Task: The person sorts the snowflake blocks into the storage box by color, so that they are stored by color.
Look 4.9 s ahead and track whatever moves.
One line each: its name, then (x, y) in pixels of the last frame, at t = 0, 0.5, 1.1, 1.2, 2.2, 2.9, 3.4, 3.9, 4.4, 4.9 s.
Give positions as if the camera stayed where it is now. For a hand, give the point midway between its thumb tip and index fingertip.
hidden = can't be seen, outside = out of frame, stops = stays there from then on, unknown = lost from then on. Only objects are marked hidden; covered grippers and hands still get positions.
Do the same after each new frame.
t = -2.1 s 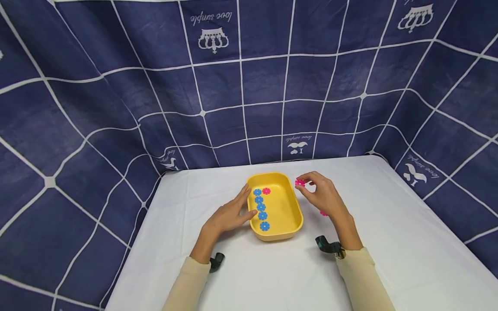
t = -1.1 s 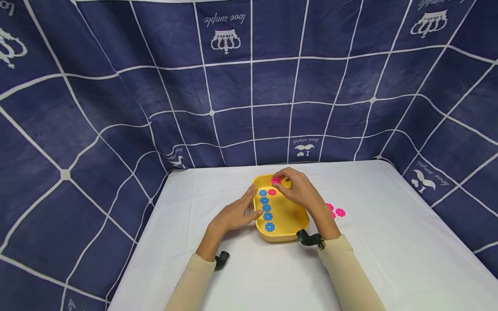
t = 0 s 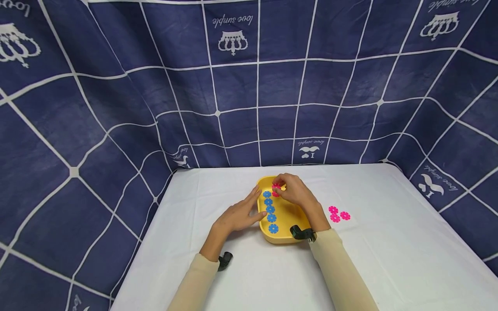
pink snowflake block: (276, 186) (277, 192) (276, 199) stops
right hand: (271, 189) (273, 196) (272, 203) (272, 203) (272, 203) (271, 201) (269, 195) (268, 187) (269, 185) (274, 185)

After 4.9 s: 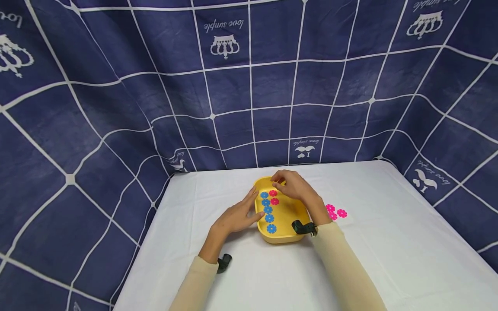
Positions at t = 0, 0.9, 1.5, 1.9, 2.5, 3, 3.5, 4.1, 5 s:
right hand: (270, 185) (292, 185) (306, 191) (317, 193) (324, 197) (327, 201) (330, 204) (329, 207) (330, 208)

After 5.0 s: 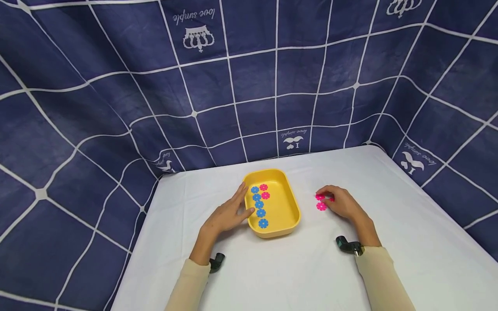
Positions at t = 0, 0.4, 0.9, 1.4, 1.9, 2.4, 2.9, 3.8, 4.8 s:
pink snowflake block: (320, 197) (320, 196) (320, 196) (321, 190) (321, 185) (319, 181) (317, 180) (302, 181) (278, 189)
right hand: (320, 200) (319, 199) (318, 198) (320, 194) (319, 189) (317, 184) (315, 183) (299, 184) (274, 194)

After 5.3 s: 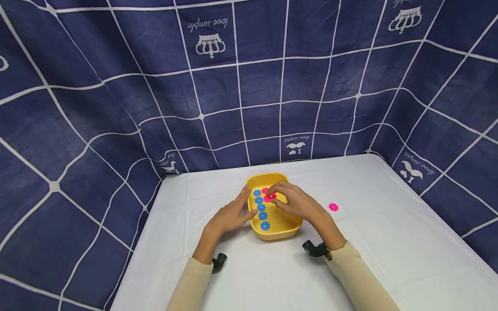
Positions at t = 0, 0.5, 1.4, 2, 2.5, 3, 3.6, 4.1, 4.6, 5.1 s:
pink snowflake block: (272, 195) (269, 197) (269, 200) (269, 202) (269, 204) stops
right hand: (268, 201) (264, 202) (265, 206) (264, 207) (265, 210) (265, 211) (264, 210) (262, 206) (261, 203) (260, 202)

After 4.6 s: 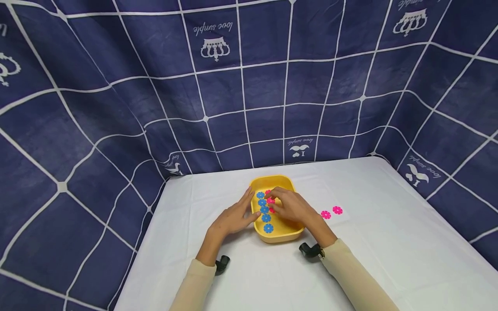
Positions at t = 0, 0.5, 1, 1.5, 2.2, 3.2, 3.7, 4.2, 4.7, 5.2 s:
right hand: (265, 205) (264, 204) (270, 203) (283, 202) (301, 200) (323, 199) (324, 204) (323, 209) (323, 212) (323, 214)

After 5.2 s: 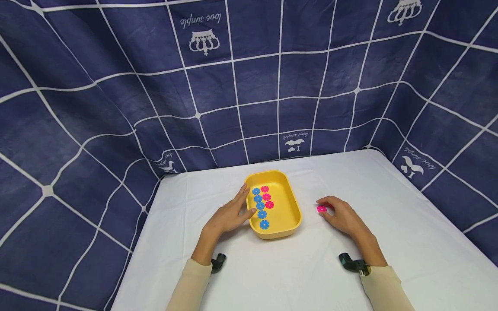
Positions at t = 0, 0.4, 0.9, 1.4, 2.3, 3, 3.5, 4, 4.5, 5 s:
pink snowflake block: (321, 208) (322, 208) (322, 209) (323, 208) (322, 198) (318, 179) (318, 174) (310, 174) (300, 178) (289, 184)
right hand: (318, 210) (318, 211) (319, 211) (319, 211) (321, 201) (315, 182) (315, 178) (307, 178) (298, 181) (285, 188)

